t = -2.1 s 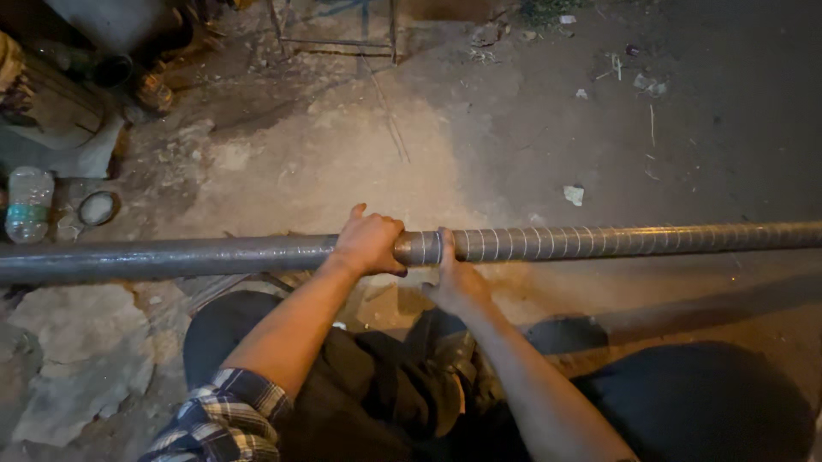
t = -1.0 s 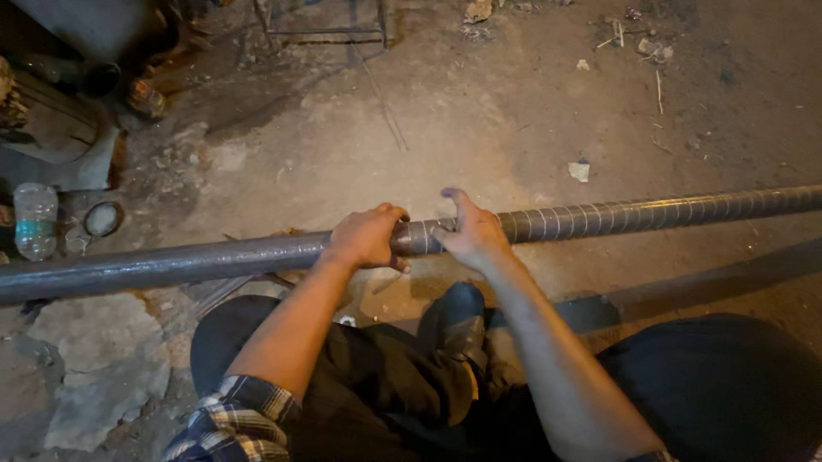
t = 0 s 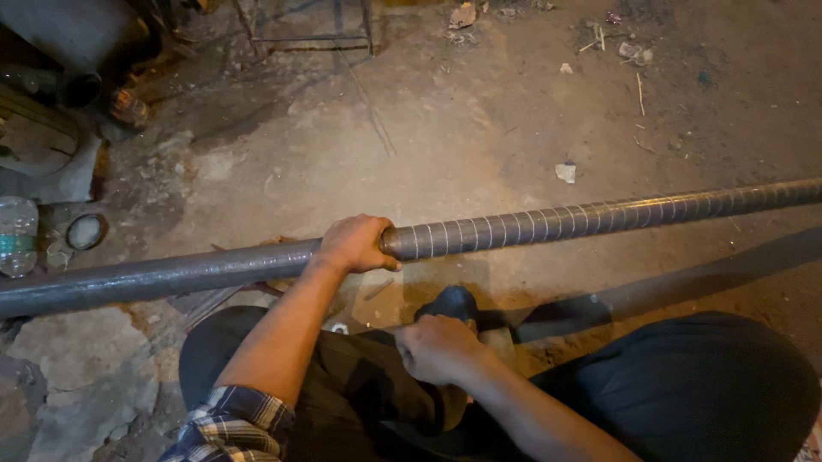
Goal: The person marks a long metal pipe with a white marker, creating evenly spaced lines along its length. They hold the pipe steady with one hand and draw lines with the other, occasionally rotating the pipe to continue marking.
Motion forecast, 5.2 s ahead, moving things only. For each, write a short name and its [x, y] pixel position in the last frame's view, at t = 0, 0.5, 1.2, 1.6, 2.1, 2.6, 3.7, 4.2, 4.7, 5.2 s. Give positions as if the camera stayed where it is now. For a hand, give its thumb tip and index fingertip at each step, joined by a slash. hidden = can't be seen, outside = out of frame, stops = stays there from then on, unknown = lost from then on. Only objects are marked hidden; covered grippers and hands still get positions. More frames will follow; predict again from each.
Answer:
left hand: [397, 270]/[389, 236] [398, 269]/[388, 233] [389, 274]/[386, 233] [380, 263]/[380, 239] [384, 258]/[386, 233] [389, 261]/[386, 237] [389, 269]/[386, 240] [384, 275]/[383, 235] [389, 268]/[394, 215] [398, 264]/[396, 230]
right hand: [410, 360]/[411, 357] [399, 367]/[398, 367] [400, 367]/[398, 366] [400, 368]/[397, 360] [398, 369]/[394, 360] [403, 368]/[397, 361] [409, 370]/[395, 354] [400, 367]/[398, 366] [408, 362]/[406, 362] [498, 256]/[471, 245]

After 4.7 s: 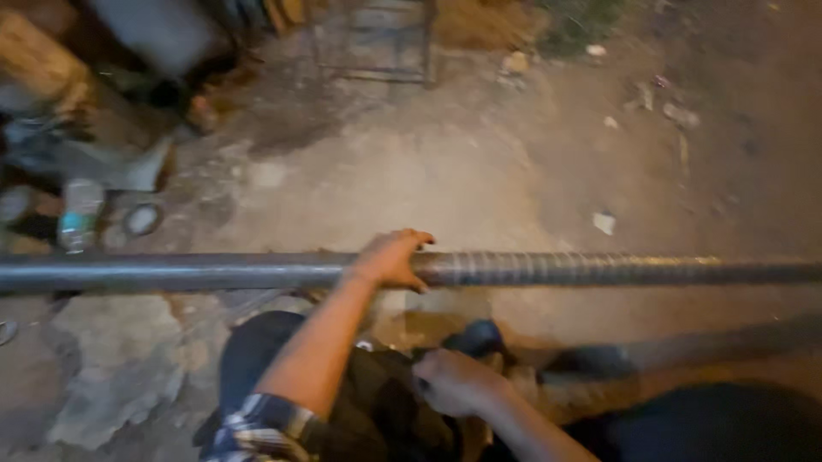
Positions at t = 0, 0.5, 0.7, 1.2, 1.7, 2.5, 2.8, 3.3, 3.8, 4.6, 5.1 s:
small white chalk marker: hidden [526, 286] [566, 210] [526, 222] [539, 219] [545, 233] [543, 236] stops
right hand: [430, 390]/[427, 390] [540, 295]/[514, 280] [560, 221]/[559, 203] [524, 236]/[523, 220] [535, 236]/[536, 217] [546, 248]/[546, 230] [543, 249]/[541, 231] stops

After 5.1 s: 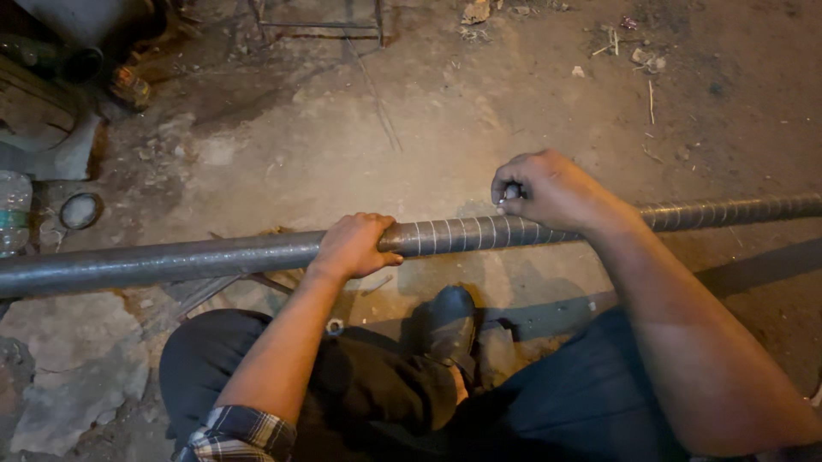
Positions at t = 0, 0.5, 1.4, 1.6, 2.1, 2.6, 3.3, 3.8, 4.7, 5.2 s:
long grey metal pipe: [406, 239] [406, 239] [405, 240] [406, 240] [405, 240] [400, 241] [376, 246] [387, 246] stops
small white chalk marker: [501, 201] [500, 201] [497, 200] [497, 200] [497, 201] [501, 201] [501, 210] [444, 229] [422, 229] [415, 229]
left hand: [400, 263]/[393, 225] [397, 264]/[391, 224] [399, 266]/[401, 222] [398, 266]/[399, 219] [398, 267]/[399, 218] [383, 262]/[381, 209] [393, 243]/[386, 208] [430, 254]/[417, 232] [416, 244]/[415, 234] [413, 242]/[410, 232]
right hand: [506, 211]/[501, 200] [505, 209]/[500, 200] [499, 212]/[495, 198] [501, 211]/[495, 199] [501, 211]/[496, 199] [503, 207]/[498, 197] [508, 216]/[500, 204] [448, 228]/[442, 219] [428, 228]/[422, 222] [425, 229]/[418, 222]

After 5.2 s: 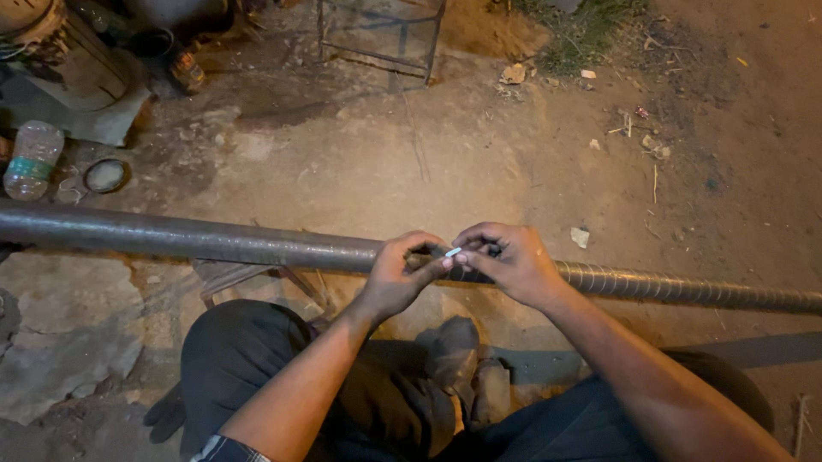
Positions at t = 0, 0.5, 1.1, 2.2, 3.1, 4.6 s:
small white chalk marker: [453, 253] [453, 254] [457, 250] [452, 255] [461, 242] [566, 204]
left hand: [450, 264]/[446, 254] [448, 262]/[447, 256] [443, 261]/[444, 256] [441, 262]/[440, 260] [426, 251]/[428, 243] [397, 283]/[410, 231]
right hand: [464, 254]/[458, 247] [465, 254]/[460, 245] [468, 251]/[464, 244] [461, 259]/[456, 245] [469, 243]/[462, 236] [574, 207]/[569, 196]

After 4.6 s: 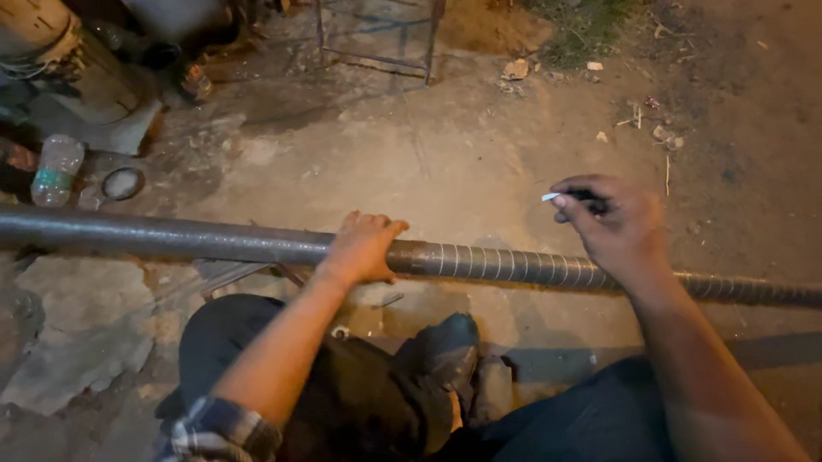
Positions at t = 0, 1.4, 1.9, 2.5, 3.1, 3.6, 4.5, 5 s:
long grey metal pipe: [417, 258] [399, 257] stops
small white chalk marker: [551, 196] [422, 245] [420, 243] [421, 244] [419, 242] stops
left hand: [392, 280]/[404, 228] [369, 255]/[375, 245] [369, 255]/[374, 245] [366, 256]/[374, 245] [366, 254]/[372, 246] [362, 275]/[369, 252] [371, 259]/[380, 242] [370, 268]/[381, 241]
right hand: [559, 199]/[555, 189] [423, 245]/[422, 238] [419, 248]/[419, 241] [420, 245]/[420, 240] [418, 239]/[418, 236] stops

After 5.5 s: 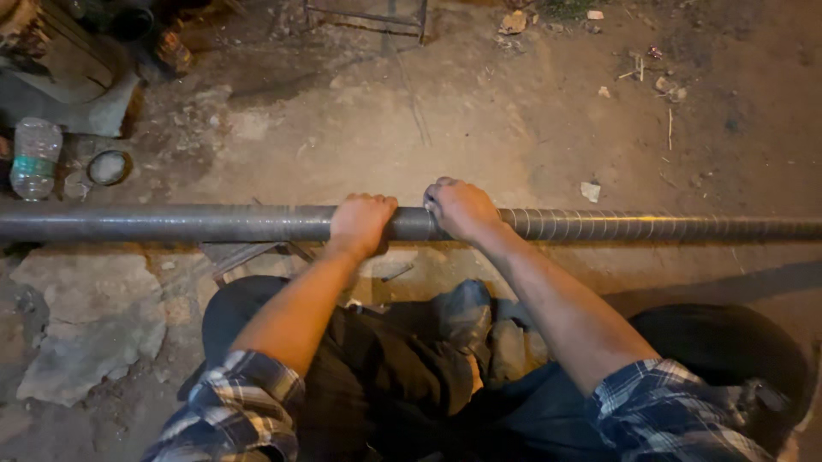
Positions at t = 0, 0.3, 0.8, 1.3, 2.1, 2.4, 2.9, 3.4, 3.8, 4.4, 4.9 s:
small white chalk marker: [429, 207] [430, 205] [429, 202] [431, 206] [431, 205] [431, 202] [432, 203] [430, 201] [433, 205] [499, 177] hidden
left hand: [380, 235]/[389, 213] [379, 245]/[385, 221] [385, 225]/[394, 208] [382, 243]/[388, 219] [381, 244]/[388, 219] [385, 225]/[395, 205] [383, 243]/[387, 219] [382, 223]/[388, 205] [382, 243]/[385, 220] [384, 242]/[384, 212] [426, 226]/[430, 200]
right hand: [432, 205]/[430, 204] [429, 205]/[430, 204] [431, 203]/[428, 201] [431, 205]/[431, 204] [432, 204]/[432, 202] [433, 201]/[432, 201] [432, 202]/[434, 202] [427, 198]/[430, 199] [431, 210]/[432, 205] [500, 180]/[500, 175] [465, 262]/[462, 260]

